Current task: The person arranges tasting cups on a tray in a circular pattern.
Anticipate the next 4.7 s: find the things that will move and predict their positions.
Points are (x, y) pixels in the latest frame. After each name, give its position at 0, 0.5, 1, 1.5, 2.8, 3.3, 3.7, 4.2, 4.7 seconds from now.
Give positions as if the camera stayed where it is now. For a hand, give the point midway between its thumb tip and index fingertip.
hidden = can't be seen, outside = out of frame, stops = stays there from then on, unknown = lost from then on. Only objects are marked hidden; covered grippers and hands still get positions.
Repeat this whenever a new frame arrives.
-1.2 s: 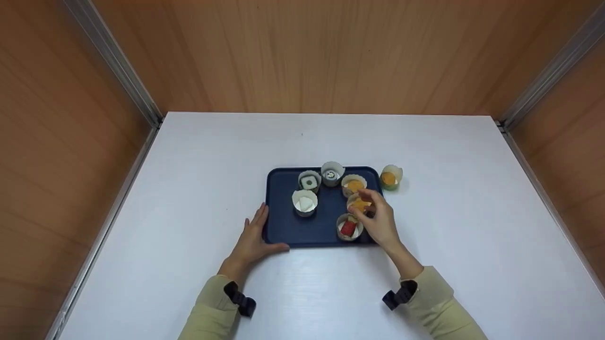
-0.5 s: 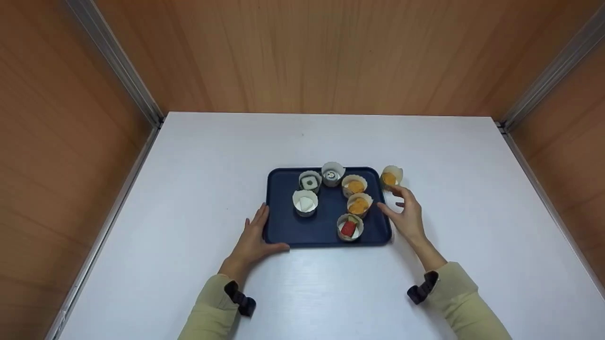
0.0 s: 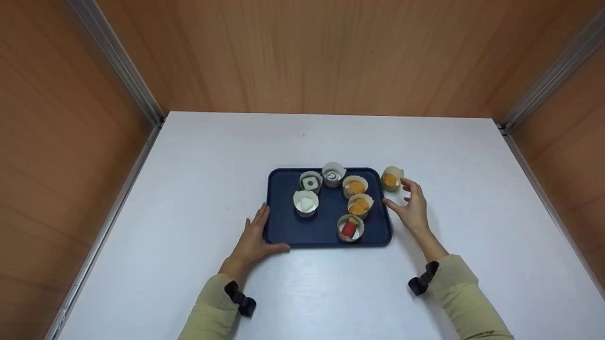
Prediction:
paper-lined green cup with orange food: (392, 178) (392, 178) (392, 178) (393, 178) (394, 179) (398, 183) (400, 189) (393, 199) (373, 210)
right hand: (388, 190) (391, 183) (391, 178) (389, 177) (389, 180) (393, 183) (396, 189) (389, 199) (368, 210)

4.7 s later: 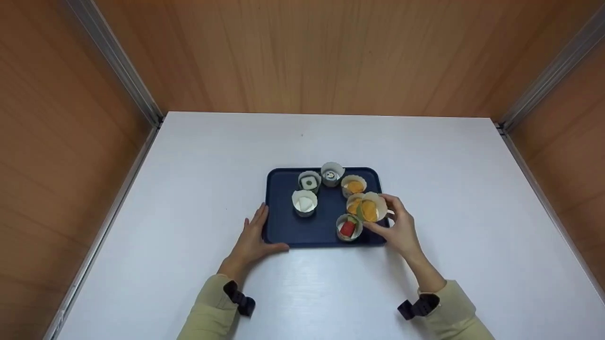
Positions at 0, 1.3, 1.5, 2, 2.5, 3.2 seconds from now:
paper-lined green cup with orange food: (372, 209) (321, 221) stops
right hand: (367, 210) (315, 222) (314, 223) (316, 223) (316, 221) (322, 221)

